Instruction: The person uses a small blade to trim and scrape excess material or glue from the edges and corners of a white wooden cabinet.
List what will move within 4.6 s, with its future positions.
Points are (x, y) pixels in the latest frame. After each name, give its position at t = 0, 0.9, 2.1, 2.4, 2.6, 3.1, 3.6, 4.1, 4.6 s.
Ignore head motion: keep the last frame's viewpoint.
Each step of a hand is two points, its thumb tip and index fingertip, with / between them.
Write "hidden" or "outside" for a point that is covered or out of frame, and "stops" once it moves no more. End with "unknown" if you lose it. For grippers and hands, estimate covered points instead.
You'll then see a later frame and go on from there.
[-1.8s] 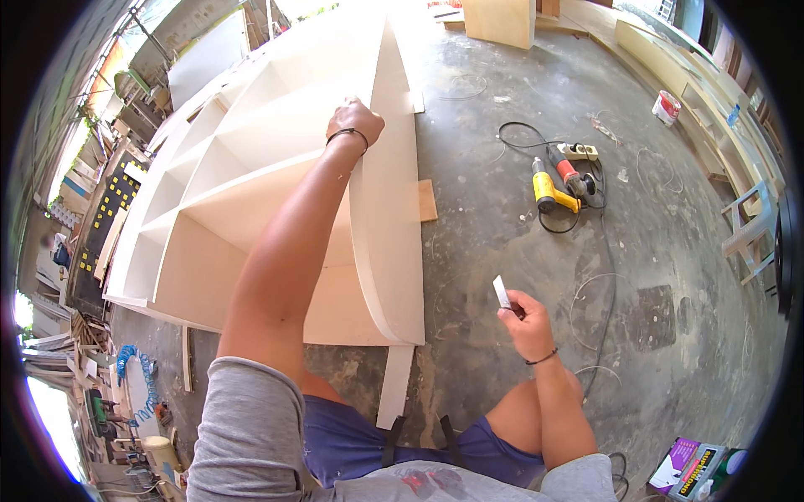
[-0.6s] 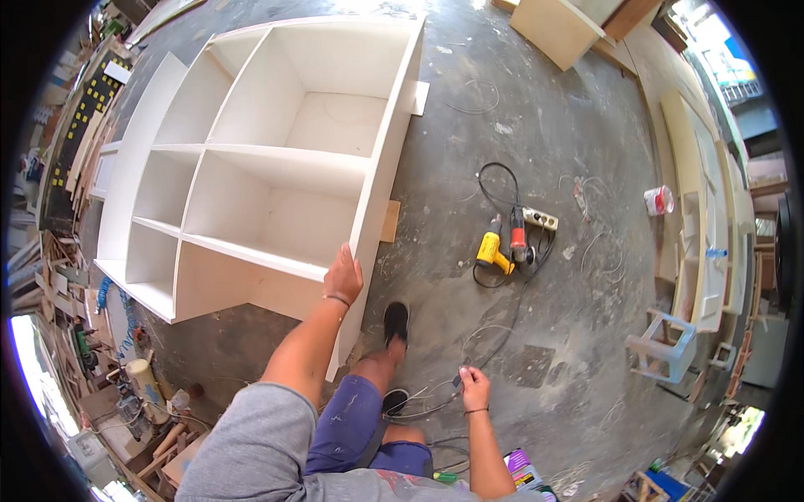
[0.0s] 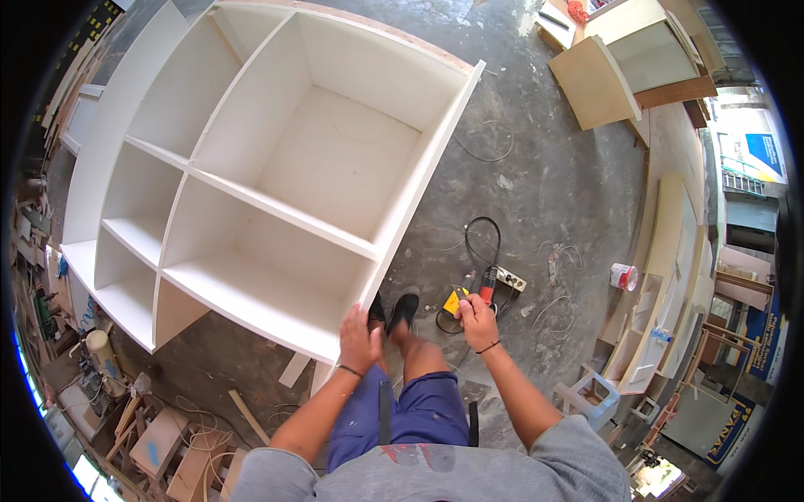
small metal blade: (464, 295) (519, 219) (471, 107) (488, 73) (486, 85) (479, 104) (483, 94) (485, 87) (500, 63)
left hand: (374, 330)/(362, 308) (477, 90)/(467, 84) (269, 229)/(244, 248) (273, 235)/(255, 265) (273, 239)/(254, 269) (270, 242)/(252, 271) (270, 242)/(251, 271) (223, 217)/(215, 243) (220, 219)/(214, 246)
right hand: (464, 299)/(462, 304) (520, 222)/(516, 228) (478, 106)/(485, 105) (495, 74)/(503, 74) (491, 84)/(499, 85) (488, 87)/(494, 88) (490, 89)/(498, 88) (491, 89)/(495, 88) (503, 64)/(510, 64)

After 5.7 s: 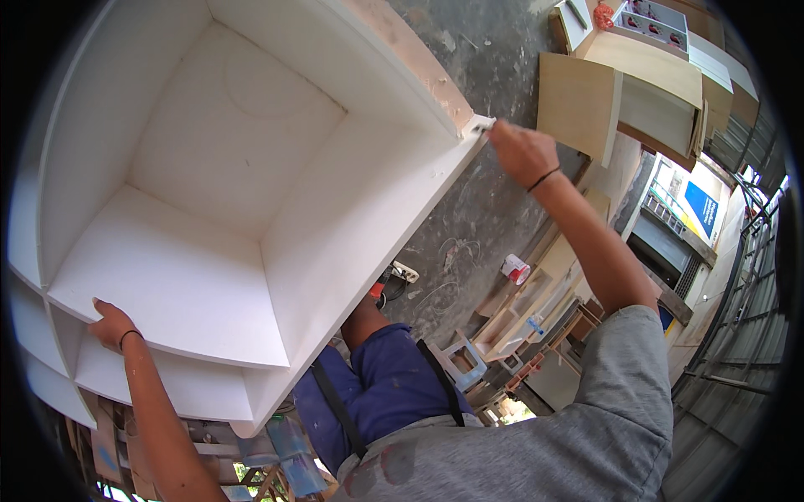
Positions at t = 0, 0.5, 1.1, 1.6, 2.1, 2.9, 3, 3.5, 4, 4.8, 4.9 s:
small metal blade: (484, 128) (513, 105) (451, 168) (493, 121) (513, 104) (500, 120) (459, 155) (490, 119) (505, 111) (476, 133) (481, 133)
right hand: (491, 136)/(500, 138) (508, 115)/(519, 120) (474, 155)/(483, 153) (494, 133)/(505, 135) (505, 122)/(515, 126) (505, 119)/(515, 122) (479, 148)/(487, 146) (494, 129)/(503, 131) (505, 121)/(517, 123) (490, 133)/(505, 135) (489, 136)/(503, 137)

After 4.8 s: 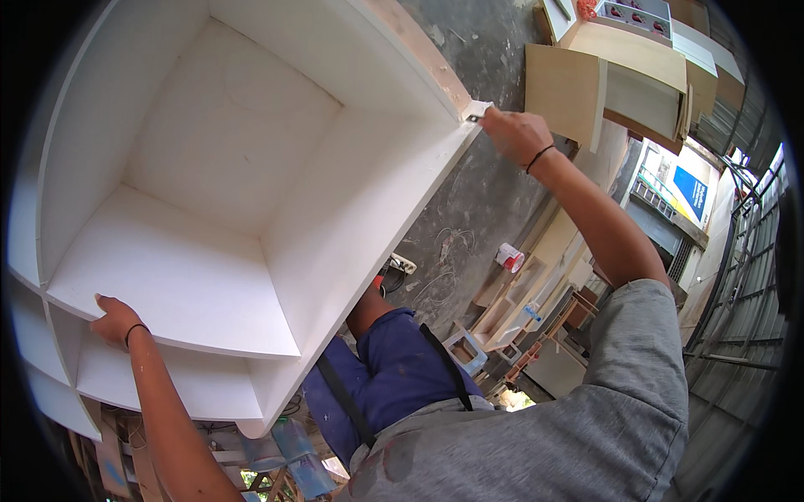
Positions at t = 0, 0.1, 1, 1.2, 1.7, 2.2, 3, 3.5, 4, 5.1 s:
small metal blade: (476, 119) (481, 119) (480, 125) (506, 94) (481, 115) (494, 107) (512, 90) (484, 119) (484, 117) (507, 92)
right hand: (490, 119)/(504, 121) (488, 122)/(502, 122) (494, 123)/(505, 124) (509, 99)/(516, 101) (493, 114)/(505, 115) (500, 109)/(509, 110) (510, 100)/(519, 102) (499, 121)/(511, 122) (496, 117)/(507, 120) (507, 102)/(514, 103)

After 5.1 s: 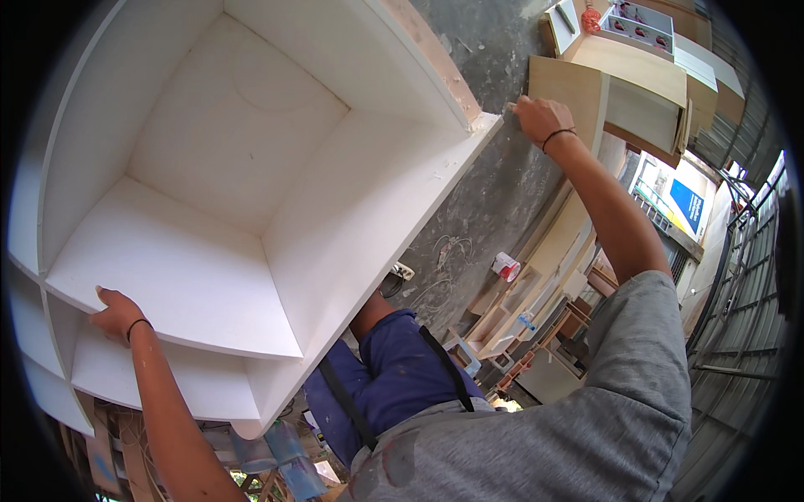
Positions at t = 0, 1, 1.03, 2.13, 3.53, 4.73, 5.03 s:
small metal blade: (510, 107) (494, 105) (480, 119) (464, 154) (480, 136) (468, 121) (433, 260)
left hand: (97, 284)/(100, 313) (95, 286)/(98, 314) (95, 286)/(98, 314) (94, 288)/(97, 318) (94, 288)/(96, 317) (65, 263)/(59, 296) (231, 174)/(201, 147)
right hand: (510, 116)/(516, 118) (504, 114)/(509, 115) (501, 118)/(506, 119) (476, 155)/(486, 155) (497, 131)/(506, 132) (475, 138)/(475, 142) (436, 267)/(433, 267)

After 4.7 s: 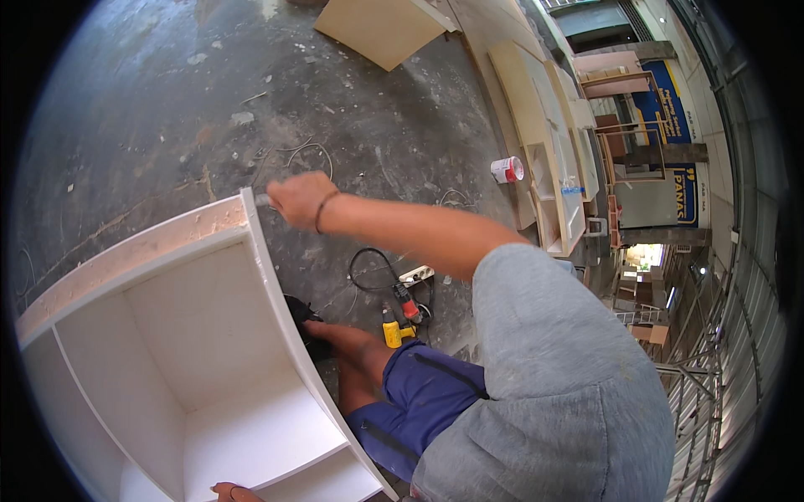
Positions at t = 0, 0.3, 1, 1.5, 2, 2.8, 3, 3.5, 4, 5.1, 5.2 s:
small metal blade: (263, 200) (394, 280) (420, 309) (419, 250) (367, 229) (261, 173) hidden hidden hidden hidden hidden
left hand: (207, 482)/(220, 500) (211, 384)/(186, 390) (256, 203)/(243, 199) (278, 262)/(268, 255) (330, 371)/(324, 371) (259, 470)/(271, 469) (246, 466)/(265, 472) (250, 466)/(270, 472) stops
right hand: (281, 200)/(290, 196) (400, 283)/(403, 281) (423, 313)/(425, 316) (425, 257)/(422, 253) (366, 224)/(356, 226) (277, 171)/(257, 173) (295, 244)/(276, 243) (278, 187)/(262, 188) (327, 333)/(313, 333) (342, 347)/(333, 348) (310, 300)/(297, 303)

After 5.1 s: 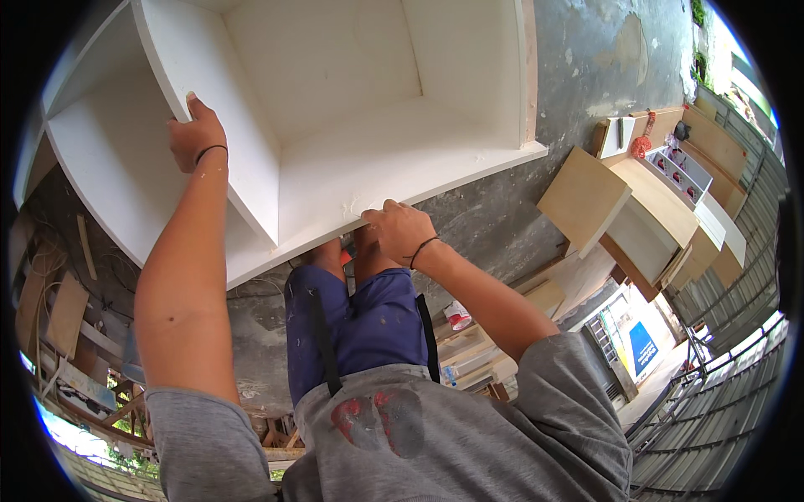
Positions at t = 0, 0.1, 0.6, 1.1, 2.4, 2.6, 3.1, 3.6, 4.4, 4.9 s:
left hand: (195, 94)/(178, 123) (198, 92)/(180, 121) (198, 91)/(179, 120) (197, 90)/(179, 119) (194, 92)/(182, 113) (193, 96)/(185, 109) (200, 95)/(185, 102) (199, 95)/(185, 100) (243, 174)/(212, 163) (274, 252)/(264, 241)
right hand: (399, 216)/(384, 202) (451, 185)/(438, 168) (375, 218)/(363, 199) (344, 240)/(336, 224) (331, 238)/(322, 228) (462, 169)/(457, 149) (355, 226)/(346, 209) (359, 228)/(351, 210) (340, 243)/(330, 230) (488, 163)/(483, 144)

